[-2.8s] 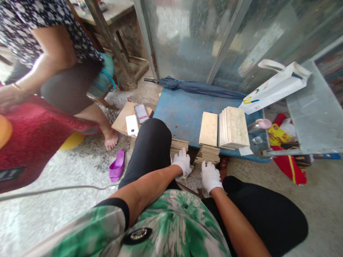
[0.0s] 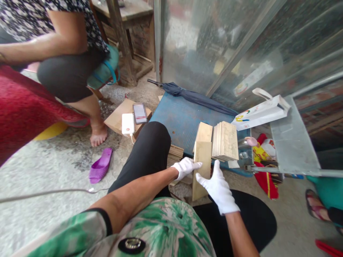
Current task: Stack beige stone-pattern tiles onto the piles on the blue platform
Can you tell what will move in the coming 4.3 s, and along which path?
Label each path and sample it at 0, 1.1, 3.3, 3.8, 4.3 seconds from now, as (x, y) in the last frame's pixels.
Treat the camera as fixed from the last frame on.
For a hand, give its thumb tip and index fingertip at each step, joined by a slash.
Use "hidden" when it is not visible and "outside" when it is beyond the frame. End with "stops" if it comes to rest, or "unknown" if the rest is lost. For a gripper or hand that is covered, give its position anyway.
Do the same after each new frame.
beige stone-pattern tile: (202, 170) (206, 130) (203, 132) stops
left hand: (204, 164)/(202, 167) (197, 154)/(198, 160) (194, 167)/(193, 172) (191, 176)/(190, 179) (192, 172)/(191, 174)
right hand: (196, 173)/(216, 160) (199, 142)/(215, 139) (208, 170)/(207, 171) (200, 175)/(198, 182) (202, 179)/(200, 179)

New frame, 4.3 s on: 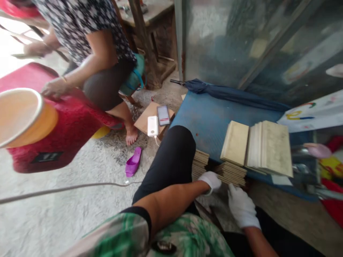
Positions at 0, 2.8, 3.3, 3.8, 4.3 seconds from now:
beige stone-pattern tile: hidden (255, 207) (238, 180) (237, 156) (238, 139)
left hand: (220, 183)/(219, 185) (245, 180)/(240, 187) (238, 165)/(235, 175) (223, 156)/(222, 164) (226, 171)/(223, 175)
right hand: (233, 192)/(231, 191) (266, 253)/(271, 228) (224, 183)/(252, 172) (227, 152)/(245, 147) (227, 138)/(249, 138)

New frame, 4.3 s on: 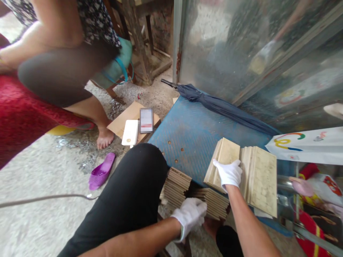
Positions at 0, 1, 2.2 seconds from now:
left hand: (208, 205)/(204, 210) (205, 215)/(207, 219) (198, 212)/(198, 204)
right hand: (214, 160)/(237, 163) (229, 214)/(228, 217) (209, 237)/(208, 234)

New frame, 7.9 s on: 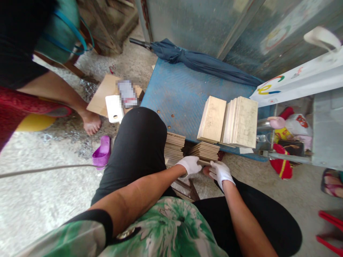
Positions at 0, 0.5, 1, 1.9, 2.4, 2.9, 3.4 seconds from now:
beige stone-pattern tile: (205, 163) (205, 171) (223, 194) (212, 164) (207, 156) (217, 124) (215, 118)
left hand: (201, 167)/(199, 160) (201, 176)/(198, 176) (212, 179)/(205, 181) (202, 140)/(203, 142) (205, 134)/(205, 140) (203, 140)/(199, 147) (204, 146)/(202, 152)

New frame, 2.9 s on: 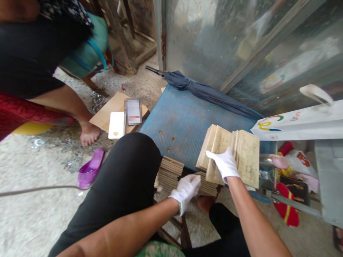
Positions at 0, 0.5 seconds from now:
beige stone-pattern tile: (220, 155) (218, 147)

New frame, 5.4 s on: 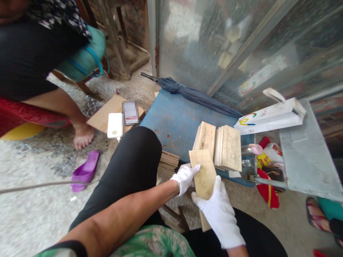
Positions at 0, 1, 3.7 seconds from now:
beige stone-pattern tile: (206, 186) (209, 142) (208, 142)
left hand: (201, 165)/(202, 167) (196, 168)/(194, 169) (194, 184)/(190, 171)
right hand: (196, 192)/(219, 178) (197, 142)/(217, 140) (206, 181)/(207, 188)

